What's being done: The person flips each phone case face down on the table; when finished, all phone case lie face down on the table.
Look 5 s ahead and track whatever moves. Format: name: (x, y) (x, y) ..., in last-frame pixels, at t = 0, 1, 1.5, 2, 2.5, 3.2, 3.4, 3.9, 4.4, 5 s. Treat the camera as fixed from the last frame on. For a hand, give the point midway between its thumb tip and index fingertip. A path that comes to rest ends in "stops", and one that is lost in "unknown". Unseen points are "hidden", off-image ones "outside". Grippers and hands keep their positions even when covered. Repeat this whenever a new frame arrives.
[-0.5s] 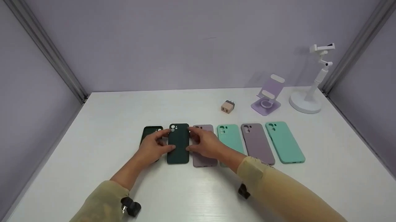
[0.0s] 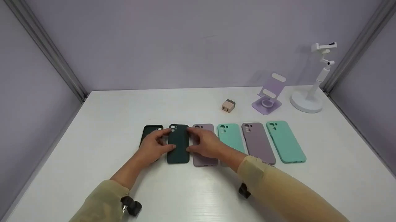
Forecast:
left hand: (174, 136) (164, 128) (146, 130) (144, 134) (145, 135) (144, 136) (144, 136) (146, 130) (150, 128) (157, 129)
right hand: (187, 137) (189, 131) (175, 130) (160, 134) (159, 139) (159, 139) (159, 140) (160, 141) (159, 140) (161, 128)

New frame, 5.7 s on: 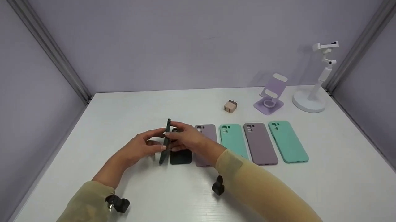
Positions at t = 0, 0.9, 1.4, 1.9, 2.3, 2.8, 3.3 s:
dark green phone case: (166, 142) (163, 138) (159, 139) (156, 141) (157, 144) stops
left hand: (168, 137) (162, 134) (157, 133) (154, 134) (154, 137) stops
right hand: (168, 127) (169, 125) (169, 127) (167, 132) (167, 135) stops

